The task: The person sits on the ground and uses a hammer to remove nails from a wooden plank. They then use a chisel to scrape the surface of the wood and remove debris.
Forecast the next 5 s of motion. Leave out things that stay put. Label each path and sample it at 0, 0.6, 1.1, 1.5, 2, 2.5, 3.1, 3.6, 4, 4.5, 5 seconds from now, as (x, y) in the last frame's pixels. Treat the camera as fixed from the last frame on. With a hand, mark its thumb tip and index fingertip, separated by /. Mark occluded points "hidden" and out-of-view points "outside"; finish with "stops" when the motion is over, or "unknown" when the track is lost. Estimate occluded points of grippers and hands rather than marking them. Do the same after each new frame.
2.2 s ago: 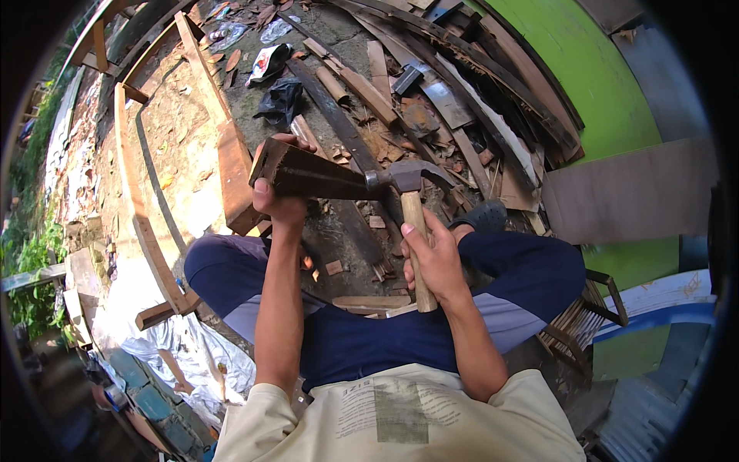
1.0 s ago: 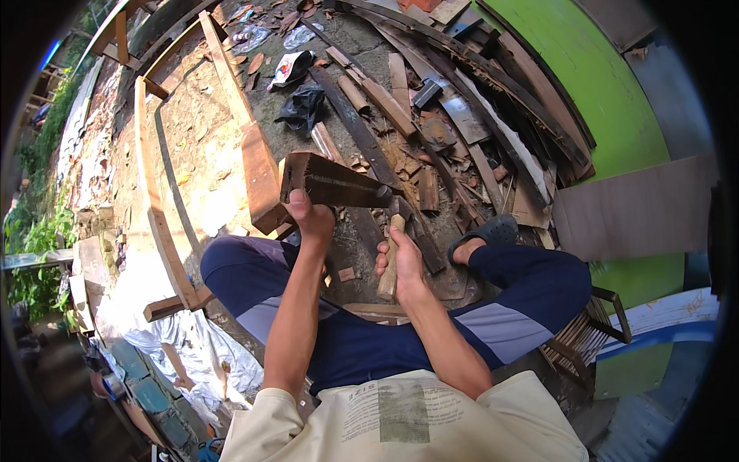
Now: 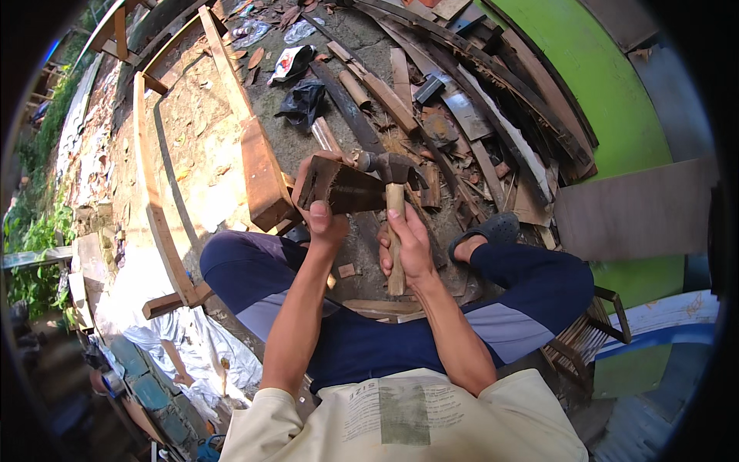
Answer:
claw hammer with wooden handle: (395, 208) (396, 220) (398, 212) (410, 221) (435, 255) (423, 270) (401, 264) (404, 241) (423, 226) (412, 220) (419, 189)
dark brown wooden plank with pale stripe: (344, 187) (337, 189) (335, 184) (338, 196) (352, 244) (346, 258) (336, 254) (329, 241) (350, 234) (353, 226) (354, 243)
left hand: (311, 204)/(336, 155) (295, 206)/(317, 160) (279, 195)/(305, 153) (284, 212)/(302, 164) (308, 301)/(295, 238) (322, 314)/(317, 270) (302, 307)/(310, 260) (282, 288)/(305, 229) (286, 286)/(322, 238) (268, 274)/(307, 234) (284, 287)/(322, 248)
right hand: (393, 209)/(382, 201) (394, 221)/(386, 219) (390, 212)/(384, 215) (398, 223)/(397, 219) (428, 271)/(436, 246) (415, 282)/(426, 261) (404, 269)/(385, 258) (392, 248)/(398, 239) (427, 187)/(427, 215) (411, 181)/(412, 210) (453, 151)/(444, 178)

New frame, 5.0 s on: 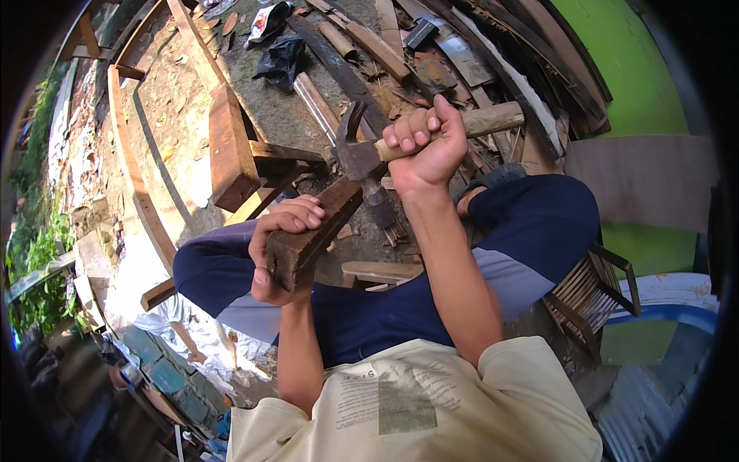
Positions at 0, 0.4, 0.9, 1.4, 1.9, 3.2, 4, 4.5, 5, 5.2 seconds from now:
claw hammer with wooden handle: (406, 142) (413, 182) (413, 131) (407, 122) (409, 111) (425, 184) (428, 180) (394, 228) (386, 241) (406, 227)
dark brown wooden plank with pale stripe: (329, 215) (315, 197) (326, 151) (319, 126) (312, 108) (317, 197) (301, 218) (301, 220) (305, 216) (306, 214)
left hand: (252, 275)/(293, 223) (231, 243)/(274, 192) (238, 152)/(296, 115) (230, 109)/(293, 86) (226, 88)/(292, 67) (266, 241)/(247, 196) (249, 255)/(245, 238) (242, 259)/(258, 260) (253, 249)/(267, 253) (253, 243)/(266, 249)
right hand: (446, 96)/(436, 128) (425, 161)/(420, 183) (414, 114)/(412, 129) (404, 110)/(406, 125) (453, 88)/(428, 109) (427, 186)/(420, 170) (417, 191)/(419, 190) (380, 255)/(390, 255) (378, 271)/(384, 264) (381, 261)/(394, 263)

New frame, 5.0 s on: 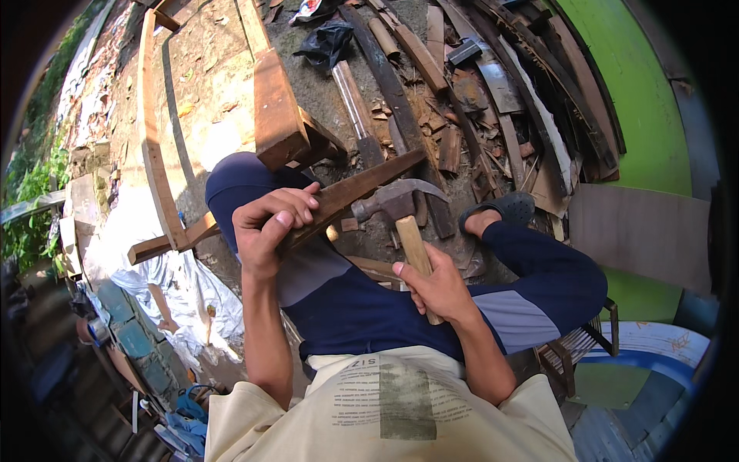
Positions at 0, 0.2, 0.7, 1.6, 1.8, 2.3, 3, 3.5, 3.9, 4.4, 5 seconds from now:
claw hammer with wooden handle: (409, 237) (430, 227) (415, 225) (389, 224) (407, 214) (389, 225) (393, 215) (428, 212) (434, 233) (428, 238) (422, 230)
left hand: (284, 214)/(297, 223) (286, 208)/(297, 218) (278, 190)/(288, 198) (264, 175)/(277, 181) (264, 192)/(279, 198) (259, 191)/(272, 199) (259, 183)/(273, 185) (272, 188)/(286, 195) (303, 220)/(308, 229) (306, 212)/(308, 221) (295, 199)/(298, 211)
right hand: (397, 264)/(401, 260) (401, 256)/(411, 260) (392, 256)/(402, 256) (378, 247)/(388, 243) (380, 241)/(389, 238) (374, 252)/(383, 246) (372, 241)/(381, 237) (408, 228)/(412, 235) (421, 259)/(425, 255) (415, 264)/(421, 257) (410, 256)/(421, 245)

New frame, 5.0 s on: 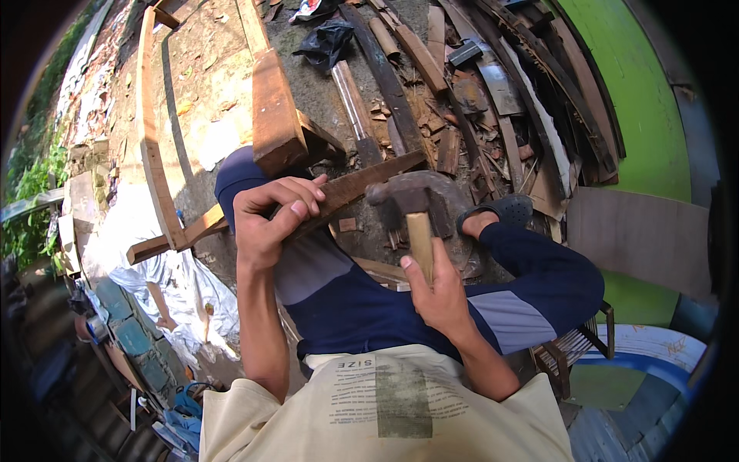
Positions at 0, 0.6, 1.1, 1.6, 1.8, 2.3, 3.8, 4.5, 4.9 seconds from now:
claw hammer with wooden handle: (419, 233) (385, 255) (410, 236) (439, 230) (379, 266) (436, 221) (470, 189) (461, 187) (484, 183)
dark brown wooden plank with pale stripe: (349, 189) (352, 187) (348, 187) (347, 190) (346, 189) (349, 188) (413, 173) (389, 199) (418, 197)
left hand: (293, 204)/(295, 215) (303, 198)/(307, 208) (287, 190)/(292, 201) (292, 192)/(297, 203) (289, 188)/(296, 197) (267, 165)/(291, 172) (423, 142)/(418, 153) (379, 211)/(372, 180) (450, 215)/(443, 206)
right hand: (407, 260)/(418, 248) (389, 280)/(399, 273) (404, 261)/(409, 258) (413, 258)/(420, 255) (383, 291)/(392, 285) (451, 268)/(452, 221) (497, 228)/(483, 186) (485, 218)/(478, 178) (504, 215)/(503, 176)

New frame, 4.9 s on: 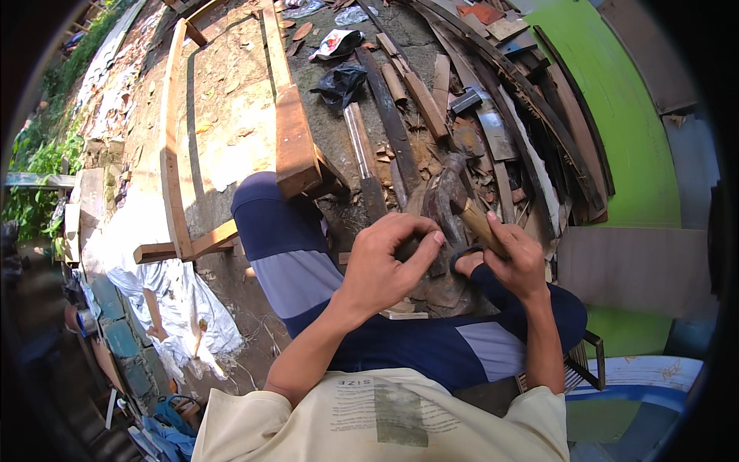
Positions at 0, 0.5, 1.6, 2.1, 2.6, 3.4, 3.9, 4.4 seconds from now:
claw hammer with wooden handle: (473, 218) (521, 216) (506, 184) (473, 136) (438, 144) (448, 192) (510, 202) (542, 200)
dark brown wooden plank with pale stripe: (413, 225) (456, 232) (465, 232) (438, 181) (411, 164) (370, 196) (391, 229) (401, 232)
left hand: (440, 241)/(435, 234) (533, 282)/(525, 262) (436, 206)/(445, 207) (457, 205)/(443, 160) (396, 129)/(392, 105) (234, 180)/(265, 158) (175, 236)/(223, 206) (162, 252)/(209, 216)
right hand: (491, 248)/(490, 212) (510, 242)/(518, 218) (494, 254)/(498, 192) (467, 164)/(457, 146) (424, 157)/(437, 155) (451, 214)/(457, 204) (491, 215)/(507, 211) (526, 207)/(537, 205)

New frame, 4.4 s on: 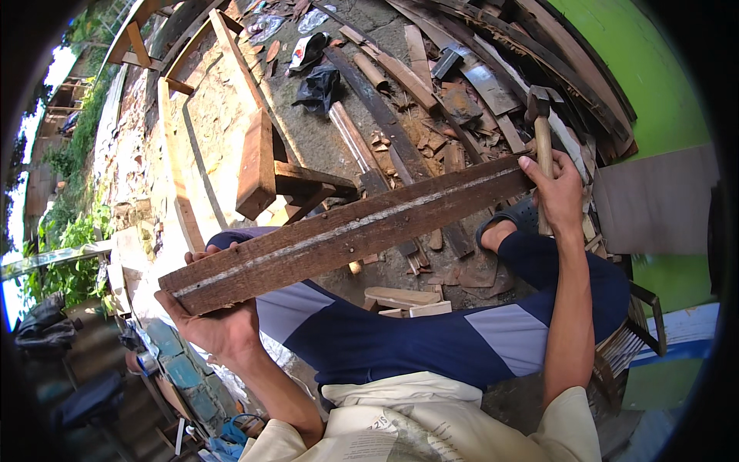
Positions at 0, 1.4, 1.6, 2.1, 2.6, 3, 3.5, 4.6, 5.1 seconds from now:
claw hammer with wooden handle: (543, 144) (545, 149) (550, 133) (513, 92) (454, 117) (435, 143) (452, 155) (474, 212) (469, 212)
dark brown wooden plank with pale stripe: (352, 229) (397, 168) (414, 168) (457, 138) (425, 165) (370, 196) (376, 221) (345, 235) (373, 179)
left hand: (157, 292)/(186, 256) (222, 263)/(246, 236) (275, 252)/(301, 227) (356, 193)/(357, 184) (434, 195)/(410, 141) (356, 213)/(333, 182) (352, 237)/(327, 207) (293, 314)/(294, 287) (343, 260)/(334, 236)
right hand: (523, 158)/(542, 153) (537, 124)/(530, 133) (534, 111)/(532, 116) (481, 119)/(497, 97) (446, 176)/(453, 128) (438, 192)/(448, 145) (451, 187)/(469, 157) (476, 216)/(487, 210) (363, 165)/(385, 151)

